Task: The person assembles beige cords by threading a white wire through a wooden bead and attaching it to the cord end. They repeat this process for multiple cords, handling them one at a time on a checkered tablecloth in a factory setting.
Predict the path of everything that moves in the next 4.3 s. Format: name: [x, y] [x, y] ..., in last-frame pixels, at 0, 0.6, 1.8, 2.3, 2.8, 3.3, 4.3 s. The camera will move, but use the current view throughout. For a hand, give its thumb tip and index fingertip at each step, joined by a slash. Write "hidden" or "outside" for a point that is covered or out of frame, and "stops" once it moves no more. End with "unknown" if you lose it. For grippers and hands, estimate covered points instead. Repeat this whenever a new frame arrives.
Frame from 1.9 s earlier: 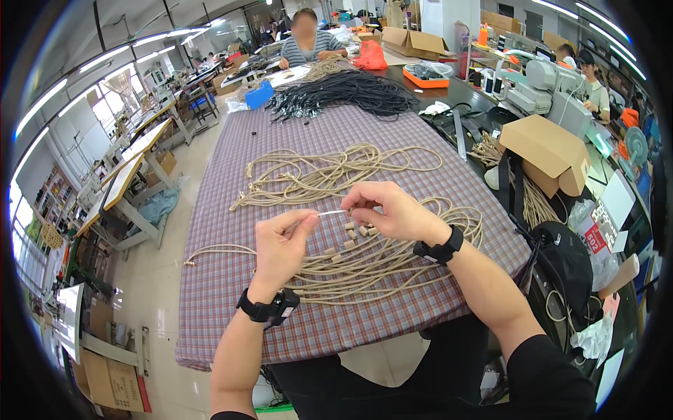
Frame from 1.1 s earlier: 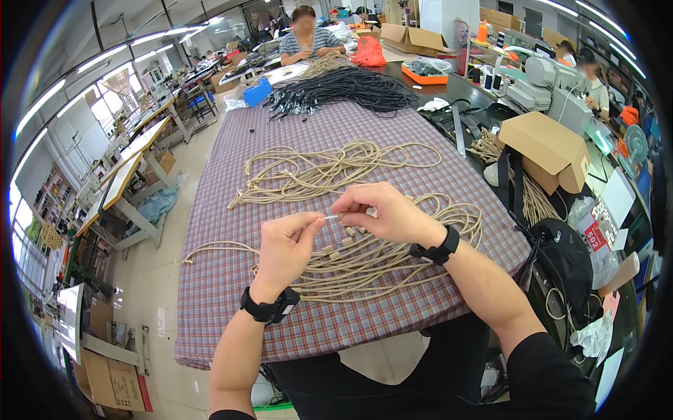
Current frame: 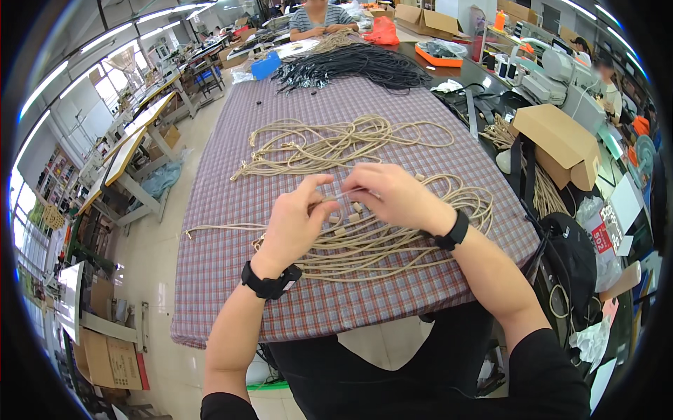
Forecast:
white threading wire: [338, 195] [361, 156] [380, 149] [390, 145] [390, 150] hidden hidden
beige cord with metal clasps: [248, 228] [284, 203] [288, 171] [293, 168] [294, 169] [299, 175] [253, 227]
left hand: [332, 205]/[329, 182] [214, 223]/[209, 211] [194, 196]/[196, 194] [191, 192]/[194, 188] [196, 188]/[199, 188] [208, 209]/[208, 207] [326, 203]/[330, 198]
right hand: [355, 194]/[352, 192] [381, 154]/[379, 151] [393, 147]/[394, 147] [401, 144]/[402, 144] [397, 146]/[396, 146] [391, 147]/[393, 145] [355, 193]/[355, 188]

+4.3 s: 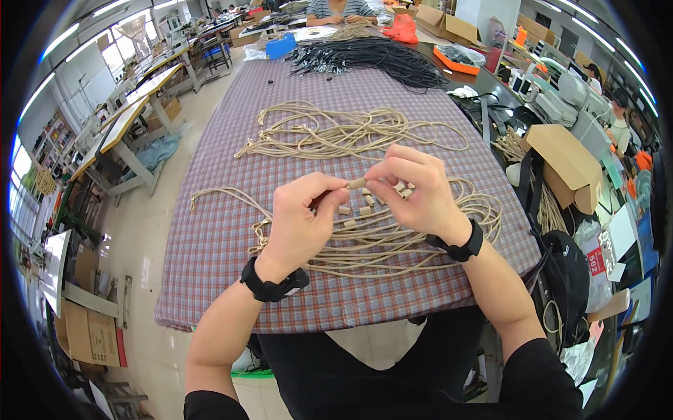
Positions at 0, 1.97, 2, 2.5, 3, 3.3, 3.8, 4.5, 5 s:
white threading wire: hidden [354, 171] [354, 172] [437, 155] [365, 181] [450, 125] [502, 117] [372, 199] [377, 217]
beige cord with metal clasps: [259, 210] [246, 213] [247, 214] [254, 214] [257, 215] [327, 146] [336, 154] [320, 209] [323, 206]
wooden bead: [356, 184] [344, 183] [343, 184] [346, 192] [347, 194] [346, 194] [344, 193] [342, 192] [348, 195]
left hand: [340, 192]/[345, 188] [333, 192]/[325, 201] [335, 194]/[326, 202] [339, 204]/[331, 205] [341, 199]/[332, 202] [282, 164]/[275, 174] [278, 170]/[270, 176] [334, 197]/[342, 171] [343, 203]/[343, 198]
right hand: [373, 185]/[375, 180] [370, 175]/[371, 171] [369, 176]/[369, 173] [421, 154]/[421, 144] [366, 193]/[371, 186] [454, 104]/[446, 124] [477, 107]/[479, 118] [365, 186]/[362, 176] [356, 200]/[361, 192]

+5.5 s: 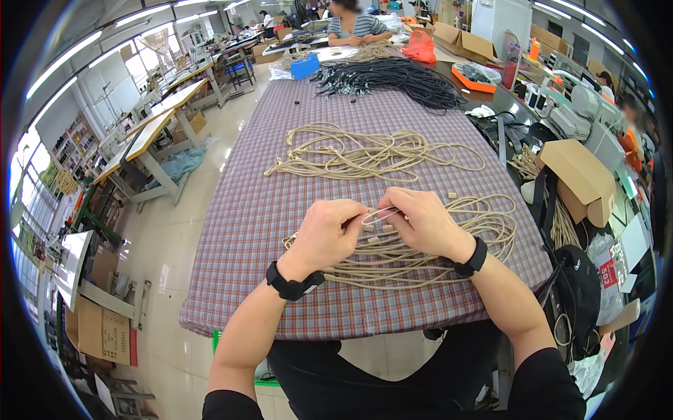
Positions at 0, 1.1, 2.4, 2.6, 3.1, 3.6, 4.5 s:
white threading wire: [381, 215] [387, 207] [407, 214] [405, 215] [412, 226] [415, 235] [413, 232]
beige cord with metal clasps: [352, 223] [355, 202] [360, 210] [360, 212] [358, 218] [363, 224] [363, 225]
wooden bead: hidden [367, 208] [372, 210] [370, 212] [369, 219] stops
left hand: [362, 216]/[364, 213] [354, 205]/[352, 206] [364, 215]/[364, 218] [365, 216]/[367, 220] [367, 221]/[370, 222] stops
right hand: [385, 214]/[387, 209] [393, 208]/[392, 205] [381, 210]/[381, 206] [379, 212]/[380, 209] [383, 221]/[381, 221] [382, 229]/[380, 227] [385, 224]/[380, 227]

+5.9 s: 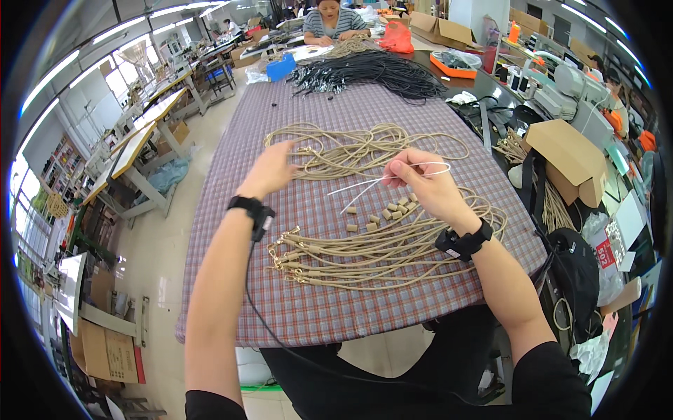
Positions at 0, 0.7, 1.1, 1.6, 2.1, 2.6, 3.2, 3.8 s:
white threading wire: [387, 177] [424, 125] [441, 138] [444, 115] [411, 166] [421, 177] [438, 149] [417, 167]
beige cord with metal clasps: hidden [344, 132] [328, 140] [343, 171] [352, 174] [399, 191] [315, 138] [306, 182]
left hand: [293, 165]/[294, 142] [304, 121]/[309, 126] [266, 95]/[273, 97] [287, 139]/[272, 159] [299, 146]/[288, 166] [396, 165]/[372, 197] [188, 108]/[186, 134] [207, 184]/[204, 202]
right hand: [392, 163]/[389, 171] [432, 130]/[424, 127] [436, 130]/[421, 122] [460, 121]/[441, 112] [414, 171]/[401, 151] [372, 195]/[417, 116] [420, 150]/[445, 155] [409, 175]/[416, 175]

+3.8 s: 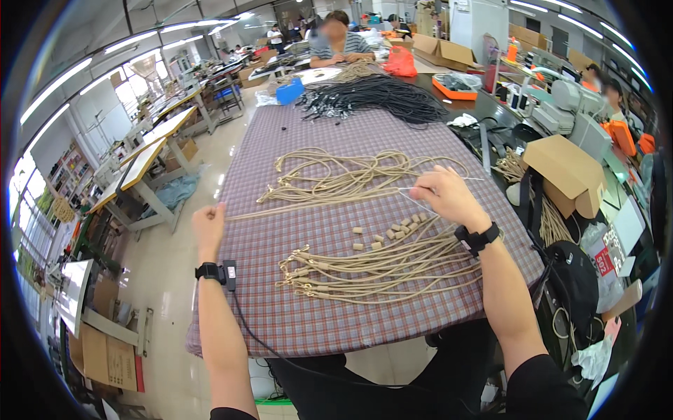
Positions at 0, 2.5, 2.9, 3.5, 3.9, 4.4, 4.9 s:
white threading wire: [419, 189] [430, 170] [423, 190] [413, 219] [420, 209] [397, 236] [391, 241]
beige cord with metal clasps: [316, 204] [422, 183] [384, 206] [308, 249] [308, 249] hidden hidden
right hand: [411, 197]/[417, 197] [440, 142]/[439, 149] [411, 177]/[405, 185] [404, 200]/[398, 200] [407, 185]/[402, 187] [379, 220]/[374, 219] [372, 228]/[370, 229]

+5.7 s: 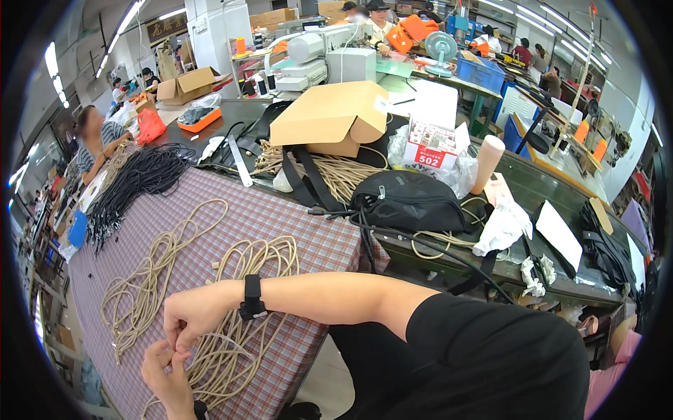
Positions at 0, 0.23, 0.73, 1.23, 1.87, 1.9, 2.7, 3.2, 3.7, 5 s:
white threading wire: [205, 336] [207, 333] [139, 335] [169, 276] [177, 267] [179, 262] [186, 315] hidden hidden hidden
beige cord with metal clasps: hidden hidden hidden [151, 348] [143, 354] [140, 348] [197, 267] [138, 324] [138, 343] [126, 374]
wooden bead: hidden hidden hidden hidden [158, 325] [156, 319] [184, 216] [183, 248] [171, 271] [171, 335]
left hand: [173, 351]/[164, 344] [162, 352]/[163, 348] [101, 355]/[90, 345] [161, 339]/[173, 341] [166, 339]/[168, 341] [169, 342]/[166, 342] [143, 363]/[143, 365] [109, 386]/[110, 388] [124, 394]/[122, 398] [172, 341]/[167, 331]
right hand: [184, 352]/[180, 350] [184, 347]/[183, 344] [181, 342]/[182, 339] [158, 331]/[163, 331] [166, 324]/[161, 319] [165, 315]/[161, 310] [190, 212]/[193, 211] [185, 244]/[189, 242] [176, 268]/[180, 257] [177, 336]/[171, 331]

